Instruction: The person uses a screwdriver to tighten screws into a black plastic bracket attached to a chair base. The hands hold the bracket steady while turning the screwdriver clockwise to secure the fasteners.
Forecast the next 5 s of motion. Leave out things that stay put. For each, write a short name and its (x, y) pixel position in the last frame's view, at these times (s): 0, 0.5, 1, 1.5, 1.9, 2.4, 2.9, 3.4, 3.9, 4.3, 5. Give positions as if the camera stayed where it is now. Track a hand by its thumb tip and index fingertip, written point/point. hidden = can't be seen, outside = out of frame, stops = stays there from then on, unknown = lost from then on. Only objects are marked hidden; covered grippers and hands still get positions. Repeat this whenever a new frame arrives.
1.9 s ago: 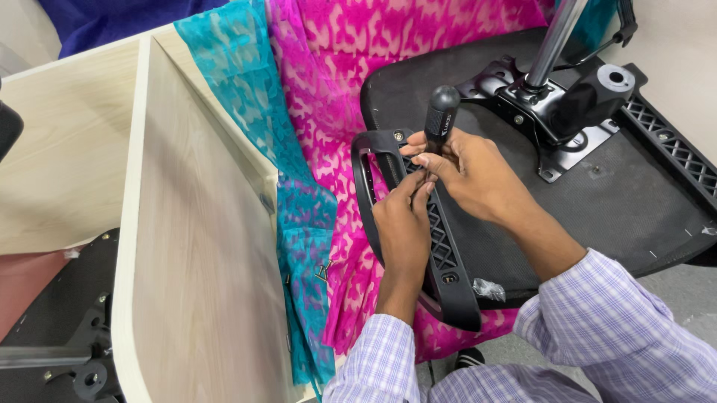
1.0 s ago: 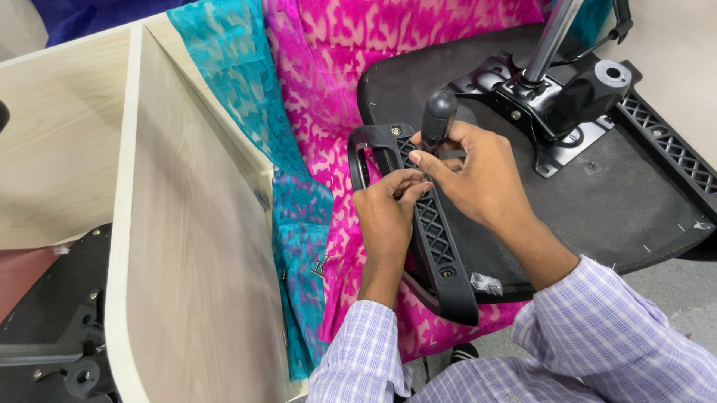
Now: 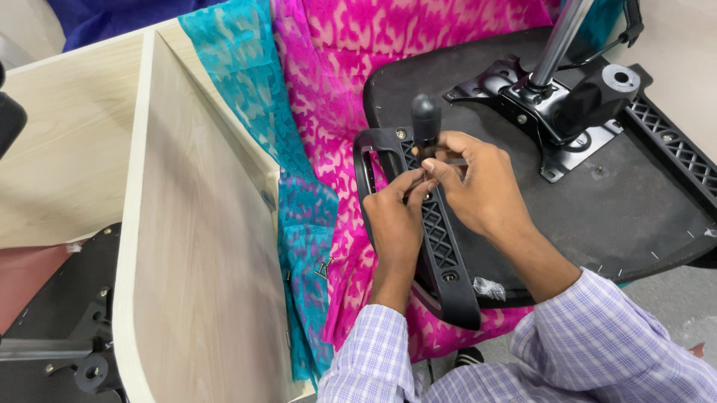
black-handled screwdriver: (426, 138) (441, 130) (438, 129) (455, 124) (454, 126) (438, 126) (437, 124) (437, 131) (441, 127) (432, 131) (460, 121)
left hand: (430, 178)/(424, 167) (433, 178)/(428, 164) (432, 176)/(428, 163) (437, 178)/(434, 164) (436, 181)/(433, 170) (436, 181)/(429, 170) (433, 180)/(430, 168) (431, 184)/(433, 172) (437, 189)/(432, 175) (440, 188)/(431, 179) (439, 191)/(432, 190)
right hand: (429, 164)/(428, 150) (430, 155)/(433, 139) (427, 151)/(433, 132) (440, 148)/(438, 123) (435, 147)/(432, 116) (428, 149)/(425, 123) (427, 153)/(427, 129) (427, 154)/(424, 120) (430, 149)/(432, 115) (423, 153)/(424, 137) (452, 138)/(454, 118)

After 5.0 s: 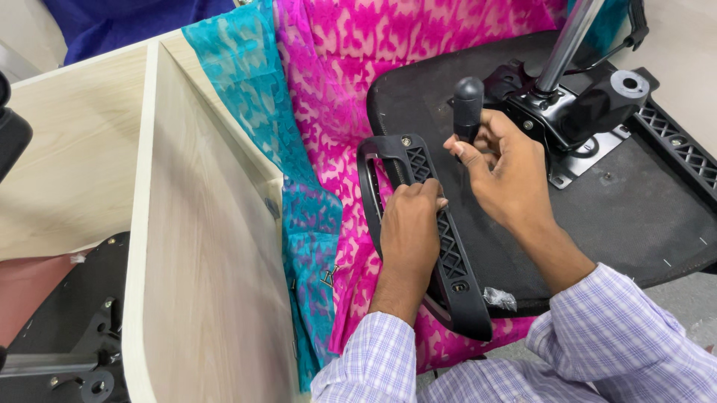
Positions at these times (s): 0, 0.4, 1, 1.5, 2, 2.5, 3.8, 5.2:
black-handled screwdriver: (466, 128) (483, 175) (480, 177) (476, 177) (476, 178) (478, 180) (475, 174) (475, 172)
left hand: (444, 198)/(437, 196) (438, 200)/(438, 193) (426, 206)/(428, 191) (444, 193)/(428, 194) (428, 204)/(429, 191) (444, 189)/(428, 199) (444, 184)/(421, 192) (426, 200)/(425, 205)
right hand: (458, 145)/(460, 125) (473, 181)/(481, 161) (472, 183)/(477, 165) stops

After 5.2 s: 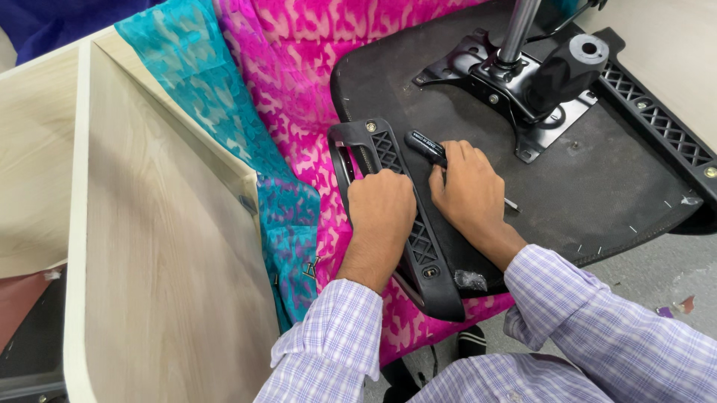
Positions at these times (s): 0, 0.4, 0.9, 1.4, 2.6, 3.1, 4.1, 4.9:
black-handled screwdriver: (444, 159) (443, 160) (446, 165) (439, 171) (339, 247) (360, 192) (405, 54) (398, 55)
brass-coloured screw: hidden hidden (396, 190) (393, 192) (309, 260) hidden hidden hidden
left hand: (397, 191)/(396, 196) (394, 197)/(390, 200) (387, 194)/(383, 203) (395, 203)/(370, 198) (315, 269)/(302, 260) (354, 201)/(351, 189) (381, 123)/(380, 100) (392, 116)/(387, 106)
right hand: (437, 168)/(443, 153) (436, 169)/(443, 153) (435, 171)/(444, 156) (420, 179)/(433, 173) (322, 256)/(322, 248) (343, 183)/(344, 187) (389, 59)/(400, 38) (378, 35)/(399, 29)

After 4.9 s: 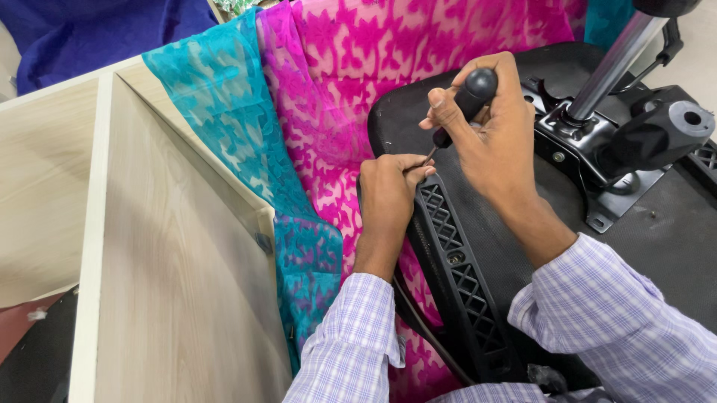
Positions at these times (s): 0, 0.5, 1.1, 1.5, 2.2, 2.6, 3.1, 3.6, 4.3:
black-handled screwdriver: (457, 115) (449, 109) (445, 116) (457, 114) (463, 98) (458, 103) (441, 97) (450, 104) (447, 110)
left hand: (431, 166)/(426, 154) (424, 166)/(425, 149) (426, 164)/(429, 152) (421, 164)/(425, 152) (422, 161)/(426, 150) (426, 161)/(429, 154) (425, 157)/(435, 156) (427, 158)/(438, 157) (426, 161)/(437, 165)
right hand: (437, 93)/(459, 85) (420, 90)/(448, 79) (411, 102)/(434, 84) (468, 38)/(465, 88) (477, 6)/(466, 63) (468, 23)/(488, 75) (434, 15)/(440, 74) (446, 20)/(496, 63) (445, 27)/(484, 74)

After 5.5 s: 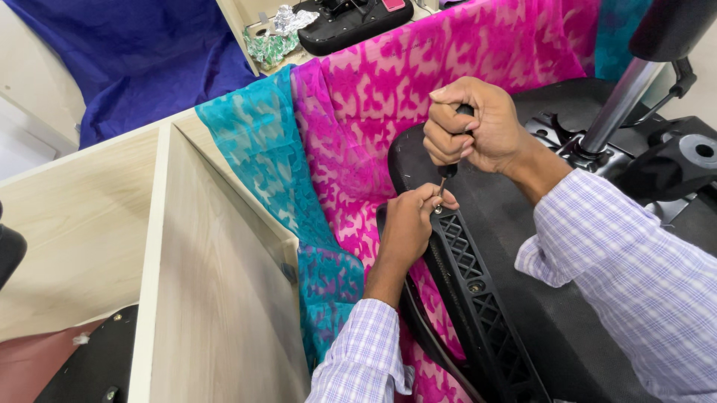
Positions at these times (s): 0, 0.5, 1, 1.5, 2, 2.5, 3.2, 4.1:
black-handled screwdriver: (453, 149) (450, 152) (440, 137) (451, 137) (452, 144) (470, 137) (437, 146) (433, 146)
right hand: (441, 86)/(479, 119) (448, 84)/(463, 138) (428, 69)/(434, 116) (458, 65)/(473, 115) (450, 83)/(446, 114) (511, 41)/(506, 112) (433, 80)/(430, 121) (411, 111)/(408, 123)

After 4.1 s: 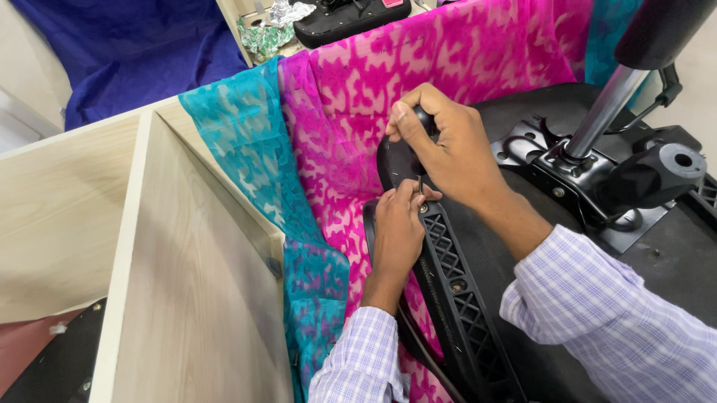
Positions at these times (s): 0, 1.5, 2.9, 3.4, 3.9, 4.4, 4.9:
right hand: (401, 109)/(398, 121) (416, 80)/(412, 115) (423, 70)/(426, 122) (412, 73)/(419, 121) (438, 65)/(433, 120) (411, 76)/(422, 122) (422, 110)/(424, 109)

